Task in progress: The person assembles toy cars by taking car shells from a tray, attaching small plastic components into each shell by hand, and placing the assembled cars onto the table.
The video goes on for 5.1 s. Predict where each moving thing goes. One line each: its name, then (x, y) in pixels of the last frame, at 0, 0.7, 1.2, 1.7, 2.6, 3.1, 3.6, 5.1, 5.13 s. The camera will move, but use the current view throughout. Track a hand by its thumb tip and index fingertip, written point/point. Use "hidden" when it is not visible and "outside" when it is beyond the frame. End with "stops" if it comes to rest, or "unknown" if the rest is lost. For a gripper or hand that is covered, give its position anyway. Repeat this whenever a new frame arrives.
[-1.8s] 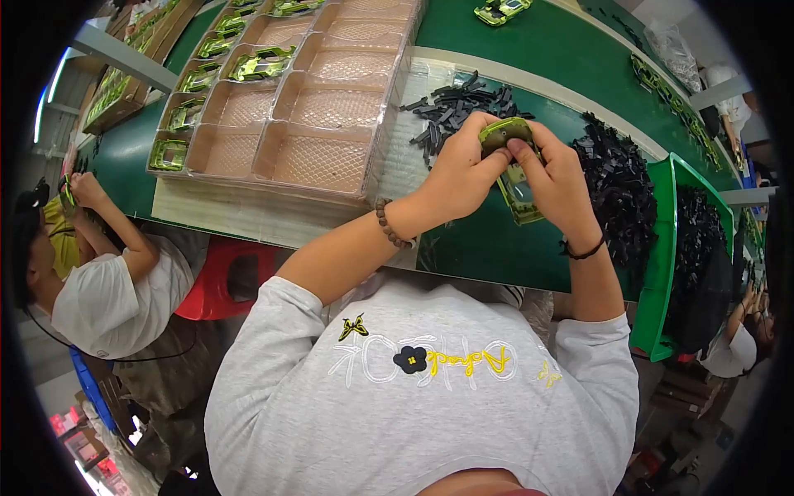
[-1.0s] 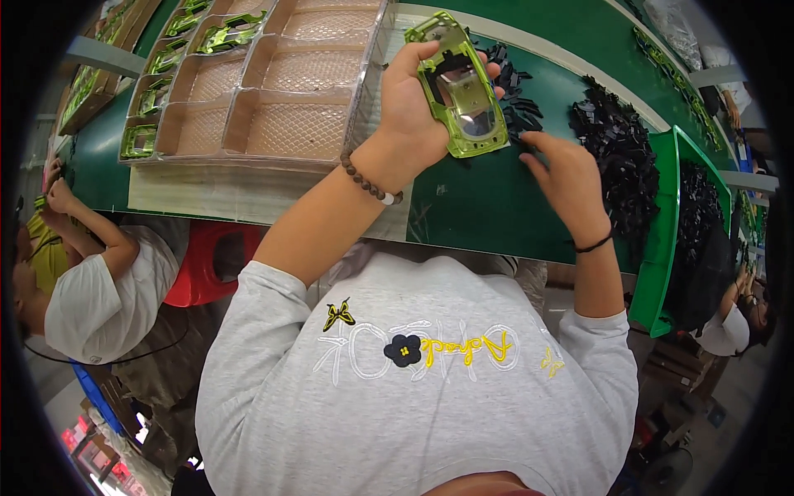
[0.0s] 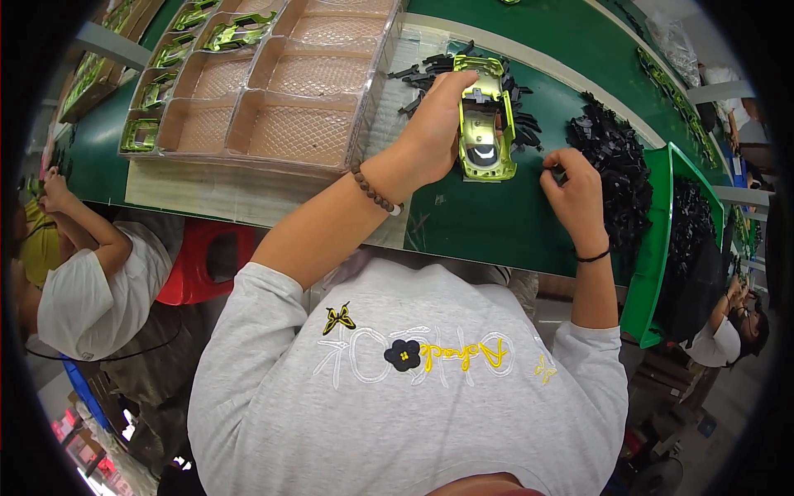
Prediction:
green toy car shell: (484, 118) (495, 151) (492, 174) outside outside stops
green toy car shell: (238, 31) (238, 31) (238, 31) (238, 36) (511, 72) (504, 108) (491, 111) (510, 100) (508, 102)
small black plastic piece: (557, 171) (512, 92) hidden hidden hidden hidden hidden hidden hidden
black plastic crosspiece: hidden hidden hidden hidden hidden hidden (558, 134) (515, 77) (513, 77)
left hand: (468, 73)/(496, 87) (480, 85)/(512, 112) (527, 161)/(507, 137) (250, 56)/(263, 43) (465, 105)/(499, 107) (482, 49)/(525, 88) (464, 56)/(508, 90) (502, 79)/(526, 75) (502, 80)/(524, 73)
right hand: (545, 170)/(546, 161) (528, 106)/(520, 96) (539, 139)/(510, 116) outside (575, 104)/(540, 76) (515, 167)/(535, 132) (564, 142)/(570, 130) (516, 106)/(518, 87) (515, 106)/(517, 87)

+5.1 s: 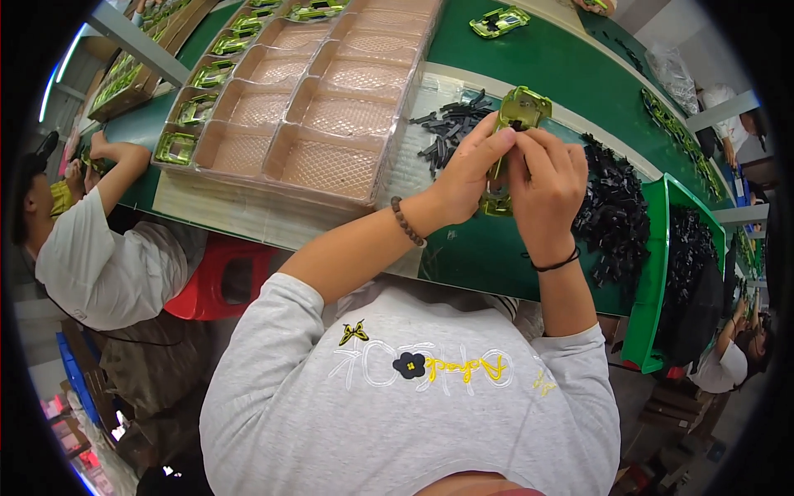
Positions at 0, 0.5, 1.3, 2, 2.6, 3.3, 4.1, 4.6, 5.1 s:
green toy car shell: (511, 148) (505, 151) (502, 151) (499, 158) (484, 142) (487, 151) (511, 189) (506, 206) (496, 21)
black plastic crosspiece: (516, 125) (507, 134) (504, 130) (501, 134) (477, 125) (486, 134) (516, 174) (517, 186) hidden
small black plastic piece: hidden hidden hidden hidden (533, 178) (547, 186) (521, 135) (533, 148) hidden
left hand: (506, 129)/(527, 120) (501, 132)/(508, 119) (499, 130)/(495, 126) (495, 130)/(496, 124) (460, 106)/(492, 113) (469, 108)/(508, 129) (503, 134)/(518, 153) (518, 144)/(521, 157) (301, 46)/(306, 33)
right hand: (518, 151)/(519, 134) (508, 151)/(518, 131) (511, 126)/(509, 114) (525, 131)/(523, 117) (536, 183)/(536, 167) (551, 186)/(547, 174) (535, 139)/(532, 131) (538, 162)/(525, 150) (502, 30)/(497, 32)

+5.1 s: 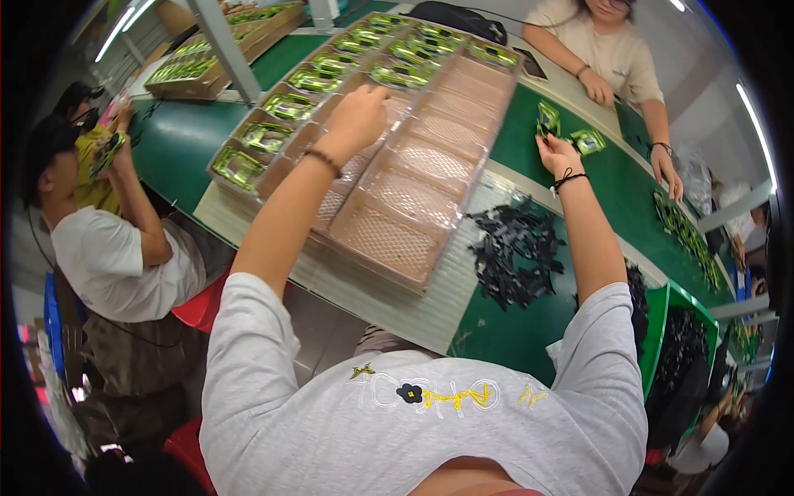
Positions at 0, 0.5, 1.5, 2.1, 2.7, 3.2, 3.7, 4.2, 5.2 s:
green toy car shell: (399, 77) (405, 78) (562, 274) (541, 255) (544, 265) (539, 262) (531, 260) (531, 268) (509, 255)
black plastic crosspiece: hidden hidden hidden (608, 257) (551, 242) (545, 241) (538, 244) (535, 247) (500, 237)
left hand: (382, 108)/(389, 96) (378, 80)/(389, 78) (561, 242)/(577, 269) (534, 220)/(557, 220) (536, 250)/(546, 206) (534, 242)/(551, 217) (531, 236)/(537, 223) (531, 244)/(535, 230) (508, 222)/(510, 216)
right hand: (552, 130)/(548, 130) (546, 186)/(543, 185) (555, 286)/(551, 264) (612, 270)/(613, 255) (547, 264)/(551, 254) (550, 266)/(547, 249) (538, 268)/(536, 255) (540, 246)/(540, 228) (565, 243)/(562, 232)

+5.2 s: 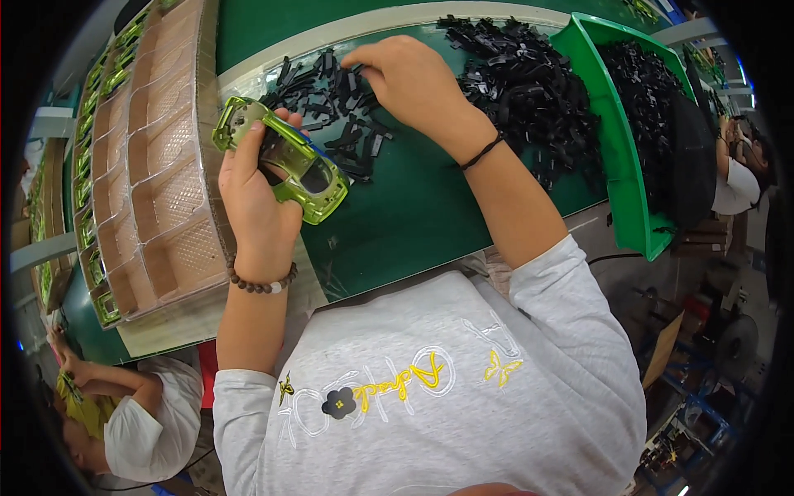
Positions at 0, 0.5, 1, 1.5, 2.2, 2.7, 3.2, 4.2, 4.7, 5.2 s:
green toy car shell: (283, 159) (292, 155) (328, 148) (333, 153) (350, 151) (339, 148) (343, 152) outside stops
green toy car shell: hidden hidden hidden hidden hidden hidden hidden (138, 65) (81, 69) (270, 177)
black plastic crosspiece: (269, 145) (282, 138) (308, 134) (312, 138) (328, 134) hidden hidden hidden hidden hidden
small black plastic piece: (356, 71) (344, 75) (280, 100) (290, 96) (304, 91) hidden hidden hidden hidden hidden
left hand: (256, 125)/(262, 113) (234, 127)/(290, 94) (260, 116)/(325, 103) (257, 119)/(316, 96) (279, 115)/(314, 110) (302, 105)/(311, 105) (309, 111)/(315, 108) (130, 80)/(137, 64) unknown
right hand: (366, 65)/(353, 57) (357, 78)/(339, 65) (323, 96)/(288, 92) (305, 100)/(259, 87) (318, 89)/(302, 78) (310, 100)/(285, 88) (301, 107)/(287, 92) outside (498, 29)/(494, 18) (464, 30)/(448, 25)

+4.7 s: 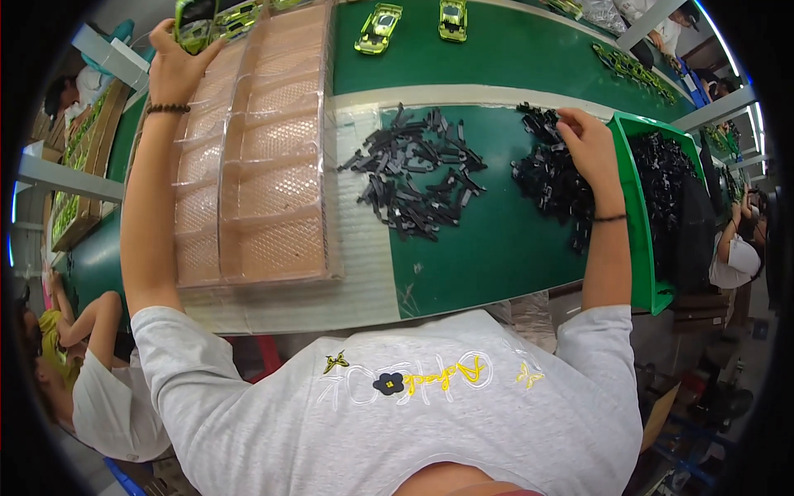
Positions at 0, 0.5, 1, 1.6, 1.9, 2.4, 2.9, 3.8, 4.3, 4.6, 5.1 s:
green toy car shell: (196, 22) (438, 178) (430, 179) (429, 177) (433, 183) (428, 185) (433, 189) (430, 189) (432, 187) (414, 180) (422, 180)
black plastic crosspiece: hidden hidden (509, 136) (491, 171) (429, 158) (428, 159) (428, 167) (424, 164) (417, 162) (413, 161) (420, 166)
left hand: (215, 41)/(171, 28) (411, 142)/(456, 148) (405, 152)/(451, 152) (402, 152)/(440, 137) (417, 164)/(436, 133) (414, 168)/(424, 145) (419, 164)/(420, 147) (413, 164)/(411, 147) (421, 161)/(419, 144) (399, 147)/(409, 139) (379, 138)/(425, 141)
right hand: (560, 122)/(558, 111) (532, 116)/(521, 109) (536, 129)/(517, 125) (492, 174)/(485, 161) (446, 189)/(429, 176) (446, 190)/(432, 170) (431, 170)/(428, 142) (428, 157)/(418, 145) (431, 154)/(421, 144) (477, 122)/(462, 108) (477, 135)/(469, 128)

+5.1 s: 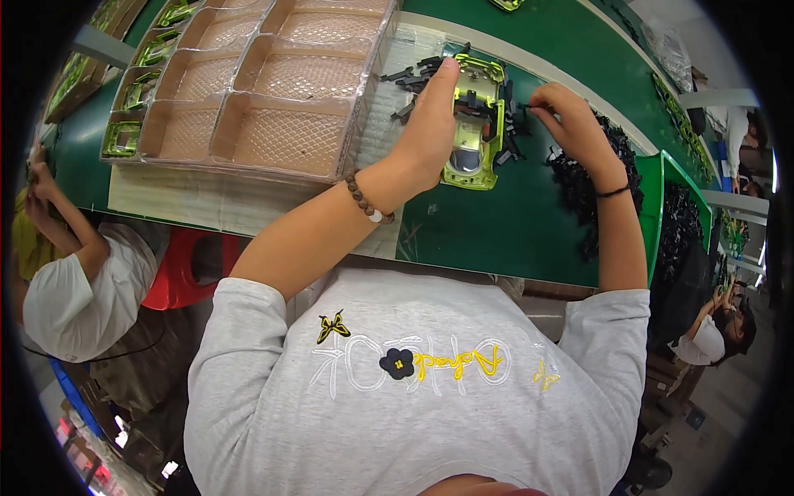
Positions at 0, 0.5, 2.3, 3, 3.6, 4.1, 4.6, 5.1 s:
green toy car shell: (473, 122) (484, 139) hidden hidden hidden hidden hidden hidden
green toy car shell: (122, 139) (122, 139) (491, 164) (485, 132) (498, 111) (503, 147) (486, 133) (479, 135)
black plastic crosspiece: (475, 107) (492, 123) hidden hidden hidden hidden hidden hidden
small black plastic piece: (526, 108) (489, 78) hidden hidden hidden hidden hidden hidden
black plastic crosspiece: hidden hidden hidden hidden (586, 140) (508, 118) (488, 106) (480, 105)
left hand: (446, 61)/(489, 86) (469, 75)/(495, 100) (462, 203)/(519, 137) (468, 83)/(507, 96) (418, 44)/(513, 90) (482, 81)/(533, 124) (477, 102)/(481, 80) (477, 103)/(477, 82)
right hand: (535, 106)/(530, 96) (509, 79)/(508, 69) (507, 186)/(508, 118) (554, 158)/(550, 148) (583, 146)/(589, 134) (514, 164)/(504, 133) (495, 146)/(491, 124) (485, 107)/(484, 86)

